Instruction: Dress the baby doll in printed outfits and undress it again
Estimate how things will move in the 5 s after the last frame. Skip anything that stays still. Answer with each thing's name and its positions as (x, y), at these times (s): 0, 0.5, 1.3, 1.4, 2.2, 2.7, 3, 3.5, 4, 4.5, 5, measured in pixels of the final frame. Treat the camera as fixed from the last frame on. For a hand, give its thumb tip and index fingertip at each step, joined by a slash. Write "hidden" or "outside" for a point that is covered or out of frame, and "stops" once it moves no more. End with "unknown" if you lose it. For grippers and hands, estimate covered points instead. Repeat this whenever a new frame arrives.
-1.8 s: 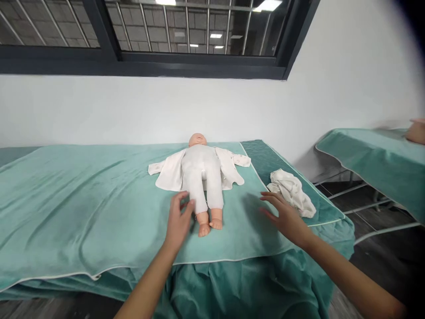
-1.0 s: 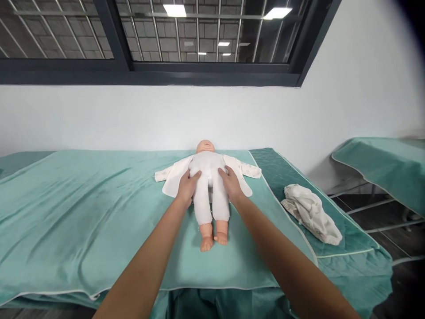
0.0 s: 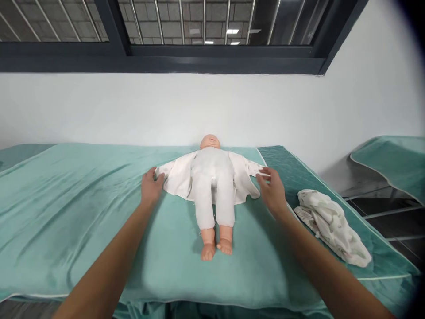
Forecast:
left hand: (165, 174)/(158, 167) (164, 169)/(163, 162) (165, 170)/(163, 163) (165, 171)/(162, 163) (161, 168)/(161, 166) (159, 169)/(160, 166) (159, 168)/(160, 166) (159, 170)/(162, 165) (192, 200)/(192, 201) (192, 202)/(191, 205) (191, 197)/(193, 197)
right hand: (258, 175)/(262, 168) (261, 171)/(262, 164) (267, 159)/(271, 158) (266, 162)/(268, 164) (266, 166)/(264, 161) (268, 161)/(268, 154) (251, 166)/(251, 159) (238, 196)/(238, 199) (236, 199)/(237, 203) (237, 197)/(244, 205) (240, 195)/(244, 202)

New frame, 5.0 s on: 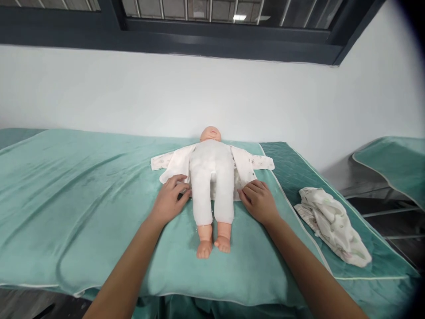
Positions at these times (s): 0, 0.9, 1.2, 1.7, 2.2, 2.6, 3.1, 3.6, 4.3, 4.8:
white printed baby shirt: (242, 165) (246, 166) (246, 166) (248, 166) (249, 166) (253, 172) (270, 202) stops
white printed baby pants: (330, 222) (330, 222) (330, 222) (330, 222) (330, 222) (330, 222) (330, 222) (330, 232) (326, 228) (324, 311)
left hand: (188, 192)/(190, 191) (181, 184)/(183, 175) (184, 182)/(179, 175) (182, 184)/(180, 182) (186, 184)/(182, 182) (182, 184)/(180, 183) (209, 257)/(207, 237) (202, 253)/(215, 236) (208, 261)/(209, 244) outside/(295, 315)
right hand: (239, 191)/(242, 198) (248, 185)/(246, 184) (249, 186)/(247, 181) (251, 187)/(246, 178) (248, 187)/(245, 180) (268, 197)/(266, 192) (326, 229)/(331, 223) (336, 232)/(341, 236) (311, 257)/(309, 240) (354, 236)/(310, 208)

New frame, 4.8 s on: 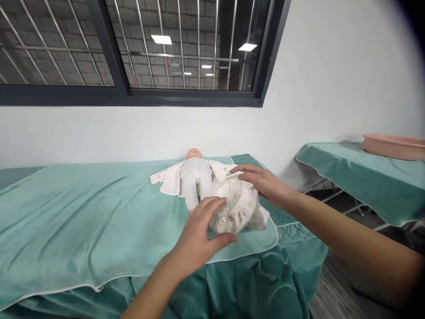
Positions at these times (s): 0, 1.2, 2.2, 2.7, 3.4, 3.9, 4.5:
white printed baby pants: (236, 204) (193, 246) (204, 220) (198, 224) (204, 229) (208, 215) (202, 205)
left hand: (227, 227)/(224, 203) (182, 153)/(183, 158) (205, 202)/(210, 193) (199, 213)/(205, 208) (209, 208)/(210, 207) (209, 205)/(214, 195) (204, 185)/(205, 180)
right hand: (244, 177)/(235, 174) (197, 185)/(212, 192) (213, 173)/(206, 173) (204, 193)/(197, 195) (212, 211)/(211, 209) (220, 197)/(218, 195) (220, 183)/(218, 182)

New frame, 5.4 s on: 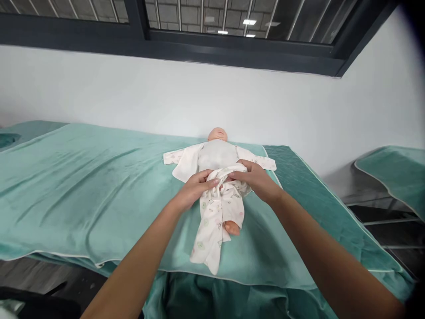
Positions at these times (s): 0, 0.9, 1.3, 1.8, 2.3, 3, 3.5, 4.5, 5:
white printed baby pants: (219, 207) (216, 207) (217, 206) (218, 204) (218, 201) (218, 201) (217, 202) (221, 236) (217, 230)
left hand: (219, 180)/(222, 178) (213, 176)/(212, 172) (214, 177)/(216, 174) (214, 188)/(214, 178) (220, 191)/(220, 180) (217, 189)/(217, 179) (215, 188)/(217, 180) (209, 247)/(208, 239) (202, 231)/(206, 228)
right hand: (227, 175)/(232, 176) (225, 171)/(217, 173) (218, 184)/(215, 180) (218, 192)/(211, 184) (224, 181)/(219, 175) (223, 186)/(218, 177) (217, 199)/(212, 191) (221, 214)/(218, 208) (217, 209)/(221, 210)

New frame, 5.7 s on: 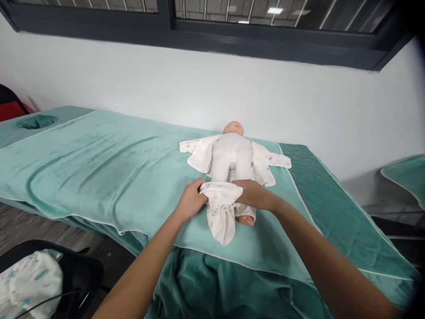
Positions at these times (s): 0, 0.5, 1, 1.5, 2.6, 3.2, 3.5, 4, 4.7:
white printed baby pants: (224, 206) (224, 197) (227, 194) (229, 192) (228, 184) stops
left hand: (205, 196)/(208, 191) (203, 182)/(199, 179) (211, 183)/(212, 182) (202, 169)/(205, 171) (218, 154)/(212, 156) (216, 150)/(211, 153) (213, 148)/(211, 155) (214, 160)/(214, 156) (214, 159)/(212, 165)
right hand: (228, 199)/(231, 197) (231, 188)/(233, 190) (231, 186)/(233, 187) (239, 172)/(237, 182) (249, 159)/(250, 160) (247, 149)/(247, 149) (251, 157)/(248, 152) (248, 158)/(252, 162) (250, 161)/(243, 165)

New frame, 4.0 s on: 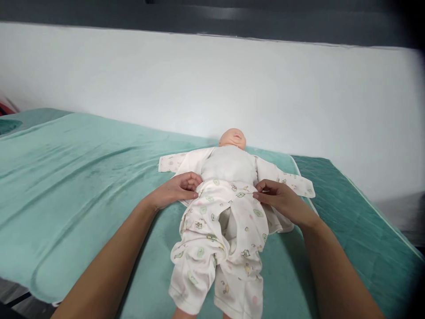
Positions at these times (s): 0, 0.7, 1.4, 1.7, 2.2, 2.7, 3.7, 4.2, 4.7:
left hand: (200, 195)/(202, 186) (201, 193)/(199, 199) (201, 188)/(197, 194) (199, 184)/(194, 185) (198, 181)/(190, 182) (201, 191)/(203, 185) (205, 181)/(206, 175) (208, 183)/(207, 177) (207, 189)/(206, 179)
right hand: (255, 193)/(260, 197) (257, 200)/(246, 199) (258, 209)/(257, 200) (257, 201)/(262, 199) (250, 198)/(256, 195) (250, 199)/(254, 191) (250, 195)/(252, 185) (252, 193)/(248, 182) (251, 193)/(249, 188)

